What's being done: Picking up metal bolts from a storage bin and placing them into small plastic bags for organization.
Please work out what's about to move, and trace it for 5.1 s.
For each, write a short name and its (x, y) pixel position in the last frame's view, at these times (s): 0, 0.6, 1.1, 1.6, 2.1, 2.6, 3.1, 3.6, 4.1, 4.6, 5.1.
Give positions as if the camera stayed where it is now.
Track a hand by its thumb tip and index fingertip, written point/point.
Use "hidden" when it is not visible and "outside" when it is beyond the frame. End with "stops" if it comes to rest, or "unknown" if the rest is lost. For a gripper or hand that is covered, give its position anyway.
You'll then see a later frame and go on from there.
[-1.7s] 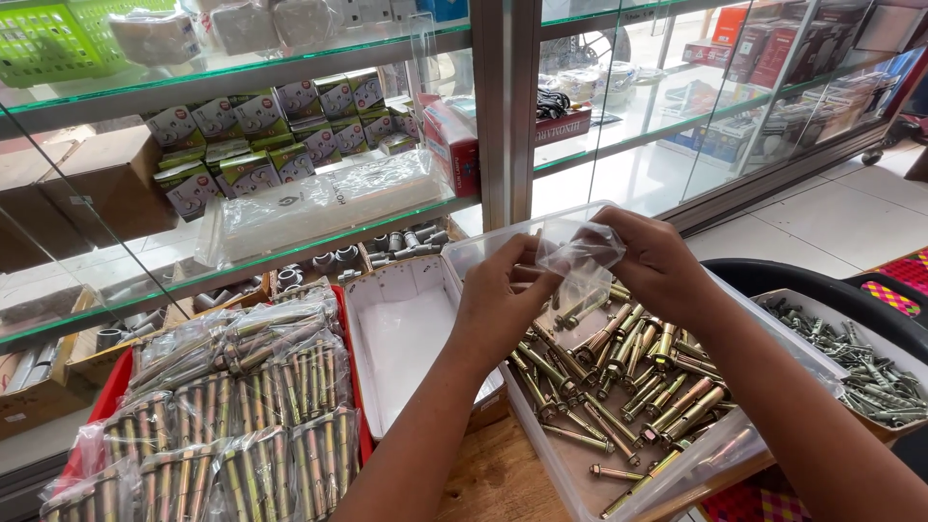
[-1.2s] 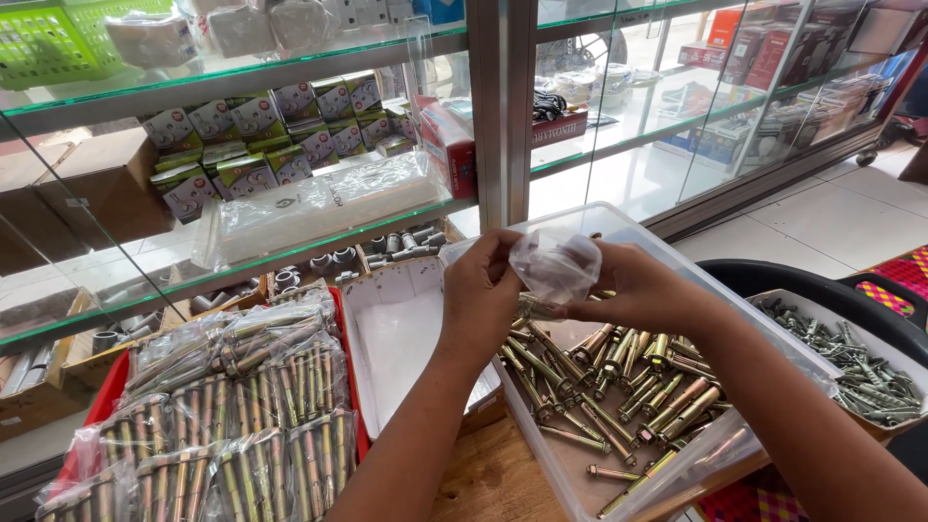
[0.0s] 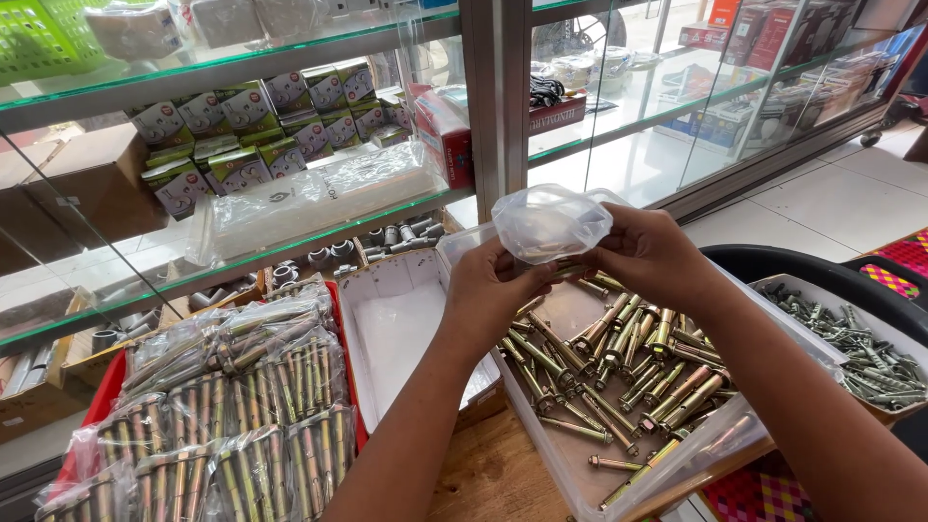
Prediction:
clear plastic bag of bolts: (552, 239) (541, 218) (534, 209) (528, 208) (484, 196) (497, 210) (526, 263) (567, 277) (560, 271) (555, 277) (557, 283)
gold metal bolt: hidden hidden hidden hidden hidden hidden (566, 301) (619, 207) (589, 234) (565, 247) (560, 235)
left hand: (560, 264)/(545, 248) (549, 252)/(547, 248) (544, 244)/(543, 244) (538, 252)/(536, 241) (504, 237)/(495, 231) (506, 239)/(504, 234) (521, 271)/(536, 266) (530, 273)/(537, 255) (542, 258)/(538, 257) (553, 257)/(542, 268) (536, 240)/(550, 258)
right hand: (576, 253)/(570, 236) (579, 246)/(573, 236) (573, 252)/(564, 235) (593, 222)/(571, 215) (568, 339)/(563, 343) (573, 330)/(566, 338) (561, 311)/(570, 311) (632, 194)/(643, 175) (599, 230)/(615, 205) (578, 243)/(564, 228) (574, 233)/(574, 223)

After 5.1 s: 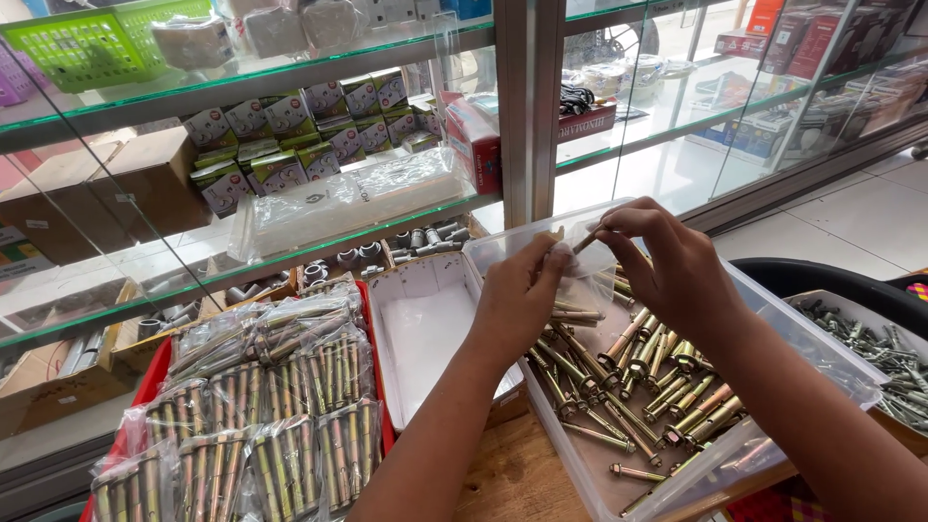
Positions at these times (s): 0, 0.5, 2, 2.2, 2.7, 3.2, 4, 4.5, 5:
clear plastic bag of bolts: (581, 287) (584, 284) (565, 277) (570, 276) (579, 239) (562, 212) (569, 264) (593, 240) (552, 214)
gold metal bolt: (586, 241) (595, 235) (565, 292) (567, 292) hidden hidden hidden hidden hidden
left hand: (562, 245)/(575, 263) (561, 249)/(577, 241) (538, 233)/(550, 228) (536, 234)/(550, 230) (580, 257)/(553, 236) (562, 270)/(545, 242) (596, 294)/(557, 220) (608, 270)/(583, 248) (561, 240)/(536, 213)
right hand: (600, 239)/(601, 229) (621, 225)/(607, 234) (568, 317)/(567, 232) (572, 317)/(580, 290) (603, 244)/(589, 247) (588, 254)/(638, 201) (592, 288)/(588, 263) (589, 257)/(599, 256) (545, 230)/(577, 210)

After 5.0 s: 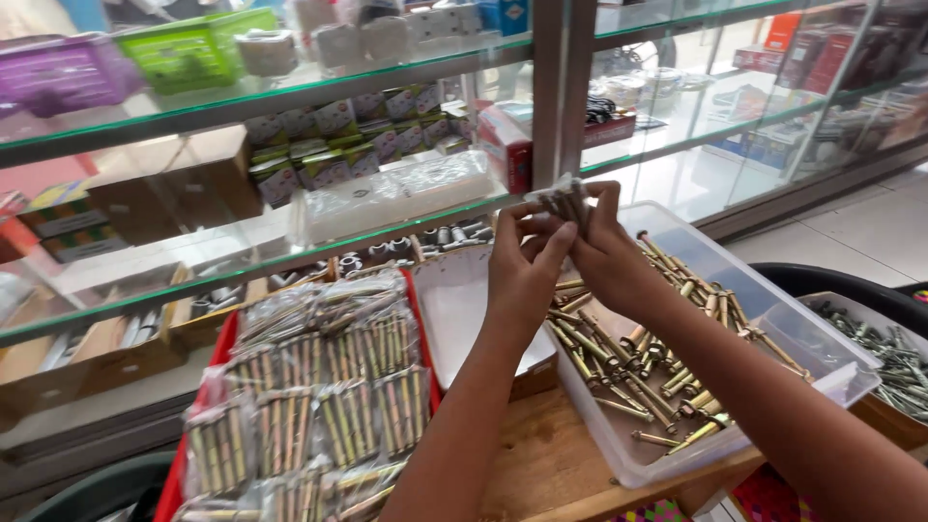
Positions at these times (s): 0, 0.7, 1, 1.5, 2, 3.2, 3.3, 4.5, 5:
clear plastic bag of bolts: (560, 207) (302, 351) (293, 359) (283, 374) (287, 381) hidden hidden hidden hidden
small clear plastic bag: hidden hidden hidden hidden hidden hidden hidden (489, 239) (563, 194)
left hand: (569, 230)/(545, 208) (307, 357)/(305, 333) (294, 365)/(291, 336) (306, 386)/(291, 354) (306, 379)/(296, 353) (363, 364)/(318, 303) (366, 360)/(326, 296) (463, 261)/(479, 245) (490, 197)/(485, 193)
right hand: (553, 222)/(581, 204) (321, 365)/(336, 332) (321, 361)/(323, 328) (319, 393)/(313, 336) (310, 386)/(307, 362) (459, 346)/(463, 331) (463, 342)/(465, 335) (506, 205)/(504, 209) (638, 163)/(639, 156)

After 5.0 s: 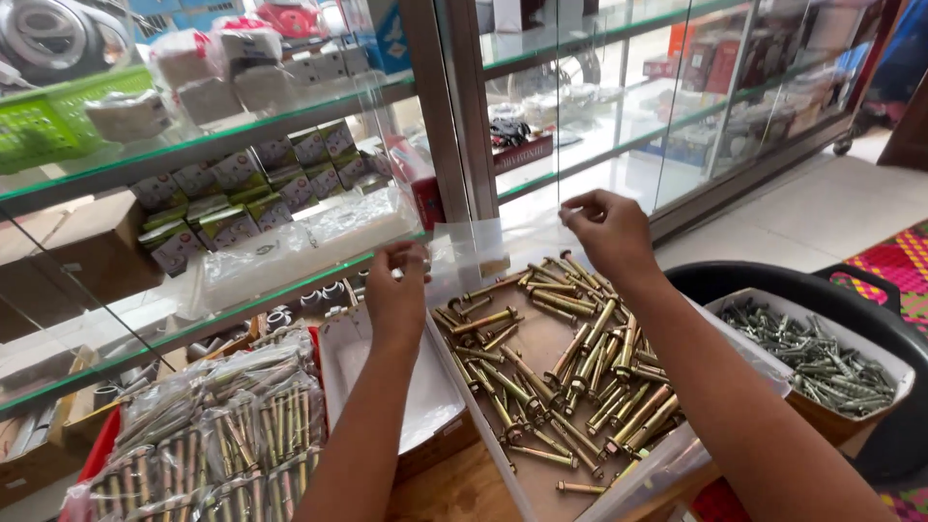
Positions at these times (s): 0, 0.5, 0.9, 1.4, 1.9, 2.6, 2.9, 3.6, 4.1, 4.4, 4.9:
small clear plastic bag: (493, 246) (493, 277) (490, 286) (484, 293) (487, 298) (501, 314) (504, 311) (520, 314) (506, 315) (503, 314) (491, 316)
gold metal bolt: hidden hidden hidden hidden hidden hidden hidden hidden (554, 268) (530, 261) (494, 296)
left hand: (418, 251)/(415, 247) (516, 294)/(478, 285) (481, 292)/(480, 302) (477, 295)/(477, 301) (482, 308)/(477, 309) (478, 308)/(473, 316) (485, 311)/(478, 315) (502, 324)/(496, 326) (487, 305)/(482, 313) (483, 304)/(479, 314) (479, 298)/(481, 306)
right hand: (564, 216)/(566, 208) (511, 265)/(495, 248) (503, 283)/(495, 261) (506, 300)/(509, 306) (506, 295)/(490, 297) (541, 297)/(533, 290) (554, 300)/(547, 299) (578, 312)/(573, 298) (553, 267)/(564, 257) (551, 254)/(545, 251) (501, 299)/(499, 289)

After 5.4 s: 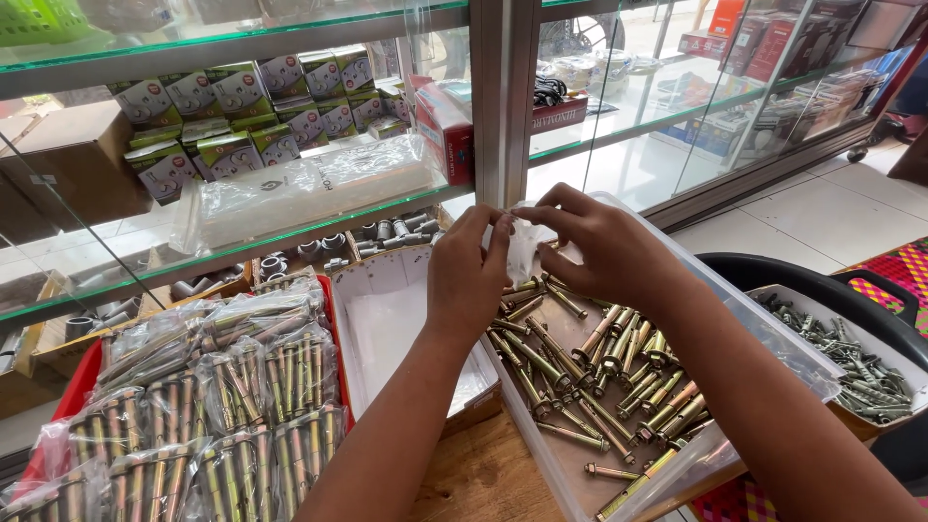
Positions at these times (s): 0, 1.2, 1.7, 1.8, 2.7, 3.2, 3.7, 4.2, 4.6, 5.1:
small clear plastic bag: (525, 249) (514, 200) (520, 218) (521, 218) (538, 243) (528, 255) (533, 262) (535, 227) (526, 222) (519, 212)
gold metal bolt: (523, 258) (535, 276) (526, 296) (526, 296) (532, 302) (525, 303) (544, 303) hidden hidden hidden
gold metal bolt: hidden hidden hidden hidden (548, 202) (522, 218) (524, 236) hidden hidden hidden
left hand: (503, 219)/(510, 232) (508, 222)/(527, 215) (506, 224)/(527, 236) (505, 227)/(527, 236) (529, 236)/(543, 236) (539, 236)/(530, 232) (542, 251)/(533, 235) (538, 238)/(522, 224) (525, 228)/(509, 219) (511, 233)/(500, 221)
right hand: (540, 248)/(526, 224) (580, 261)/(559, 232) (620, 281)/(621, 280) (618, 281)/(617, 279) (553, 205)/(542, 189) (543, 226)/(526, 222) (557, 208)/(533, 217) (542, 284)/(532, 201) (545, 273)/(541, 259) (543, 262)/(533, 245)

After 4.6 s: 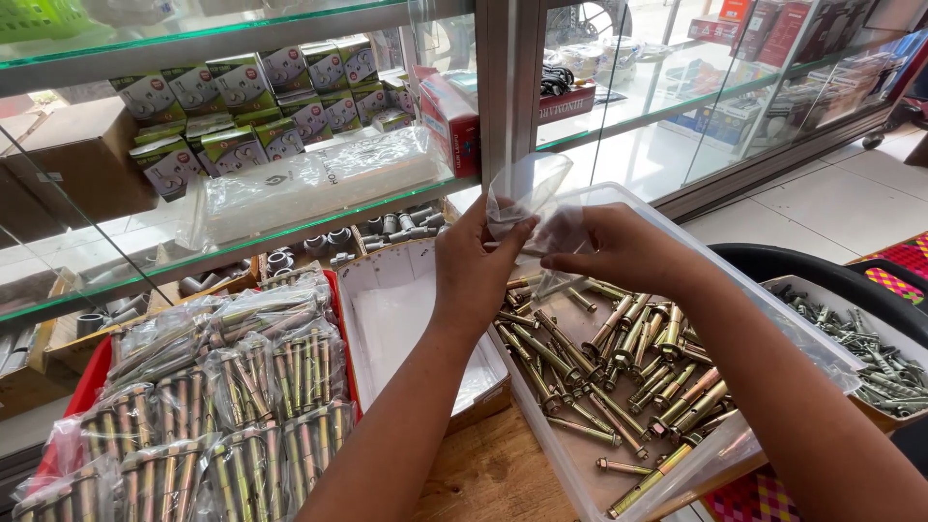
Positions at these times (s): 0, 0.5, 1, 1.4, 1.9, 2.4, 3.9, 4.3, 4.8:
small clear plastic bag: (534, 215) (526, 204) (535, 256) (543, 212) (552, 199) (552, 198) (575, 216) (575, 239) (552, 252)
left hand: (533, 221)/(516, 212) (518, 227)/(508, 214) (525, 232)/(526, 214) (537, 244)/(510, 199) (535, 254)/(540, 241) (547, 254)/(537, 237) (545, 247)/(542, 246) (523, 251)/(521, 245) (534, 241)/(538, 243)
right hand: (553, 267)/(549, 253) (551, 256)/(541, 238) (525, 305)/(521, 281) (535, 256)/(524, 249) (549, 224)/(547, 240) (546, 234)/(542, 233) (638, 236)/(647, 254) (628, 245)/(639, 247) (615, 254)/(624, 248)

